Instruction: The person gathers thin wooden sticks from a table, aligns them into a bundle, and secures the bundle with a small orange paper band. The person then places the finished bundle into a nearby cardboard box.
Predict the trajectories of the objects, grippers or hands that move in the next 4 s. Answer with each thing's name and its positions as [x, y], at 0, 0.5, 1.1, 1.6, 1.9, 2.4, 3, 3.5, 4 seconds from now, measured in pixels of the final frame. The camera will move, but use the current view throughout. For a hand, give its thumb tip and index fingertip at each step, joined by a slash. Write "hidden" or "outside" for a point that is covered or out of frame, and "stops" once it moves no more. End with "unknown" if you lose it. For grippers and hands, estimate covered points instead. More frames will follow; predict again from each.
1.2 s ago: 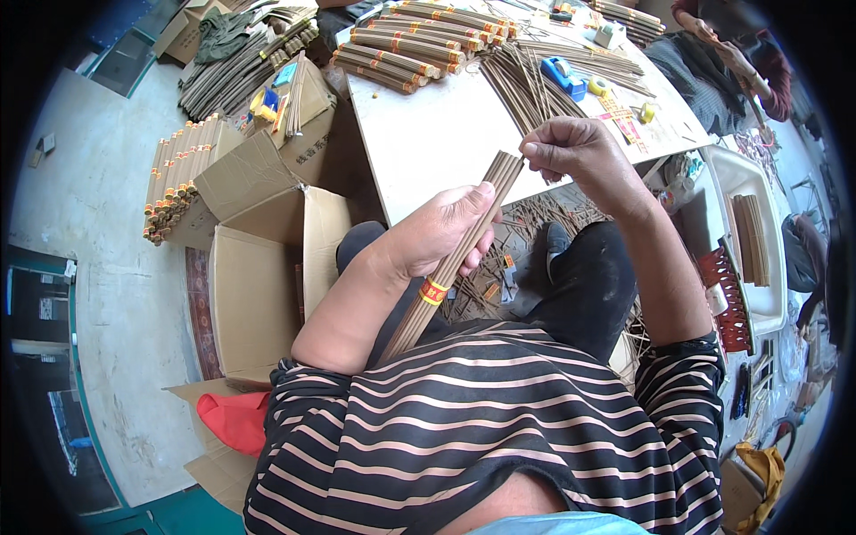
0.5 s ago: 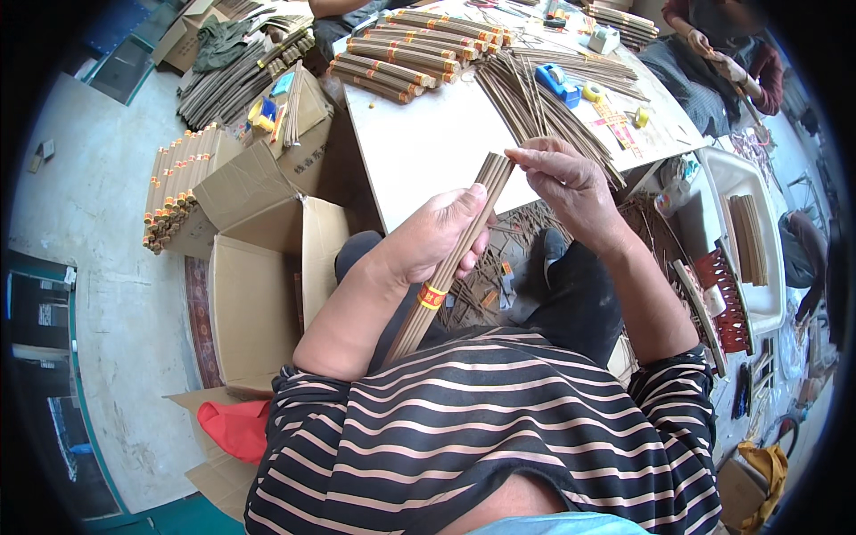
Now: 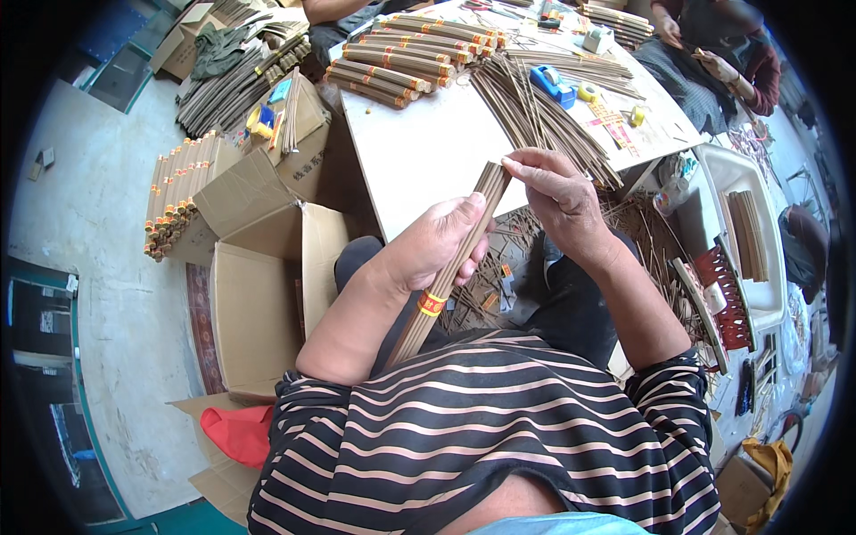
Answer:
banded bundle of thin wooden sticks: [445, 272] [410, 178] [409, 130] [447, 175] [429, 157] [363, 157] [432, 252] [432, 254] [433, 277]
orange and yellow paper band: hidden hidden hidden hidden hidden hidden [583, 133] [585, 95] [497, 293]
left hand: [476, 193]/[492, 229] [438, 102]/[446, 115] [412, 68]/[396, 73] [437, 82]/[429, 95] [426, 76]/[416, 89] [399, 115]/[376, 129] [468, 241]/[449, 245] [463, 241]/[449, 239] [468, 266]/[463, 255]
right hand: [530, 188]/[504, 165] [559, 152]/[551, 114] [546, 190]/[535, 176] [426, 213]/[436, 201] [428, 209]/[438, 202] [511, 144]/[503, 127] [590, 139]/[588, 130] [589, 101]/[590, 99] [477, 282]/[477, 270]

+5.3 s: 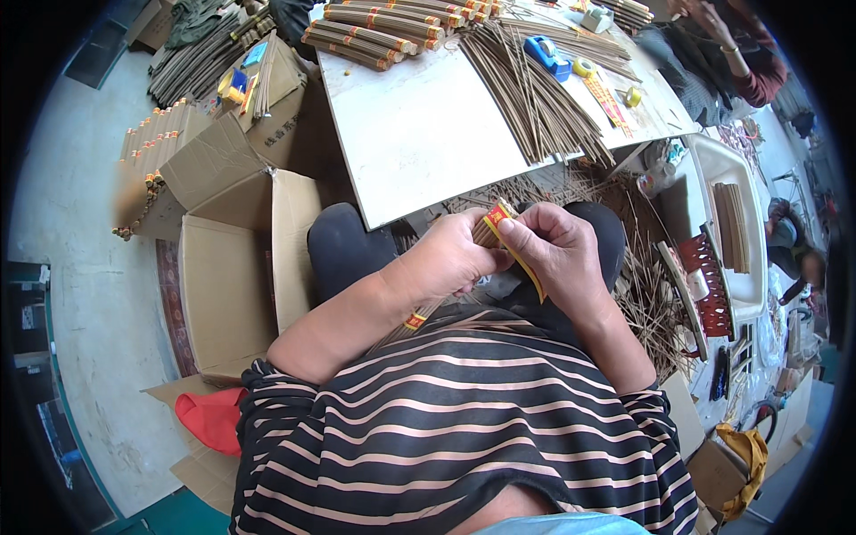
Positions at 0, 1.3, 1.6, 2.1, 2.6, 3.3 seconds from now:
banded bundle of thin wooden sticks: [455, 272] [465, 280] [463, 284] [462, 276] [472, 276] [494, 275]
orange and yellow paper band: [512, 241] [537, 260] [538, 267] [494, 228] [500, 232] [528, 254]
left hand: [512, 260]/[504, 239] [504, 221]/[513, 263] [504, 226]/[511, 267] [477, 218]/[485, 256] [487, 222]/[493, 260] [512, 230]/[515, 278]
right hand: [504, 225]/[510, 237] [518, 239]/[527, 252] [518, 245]/[527, 256] [505, 251]/[516, 248] [511, 255]/[523, 248] [515, 263]/[538, 258]

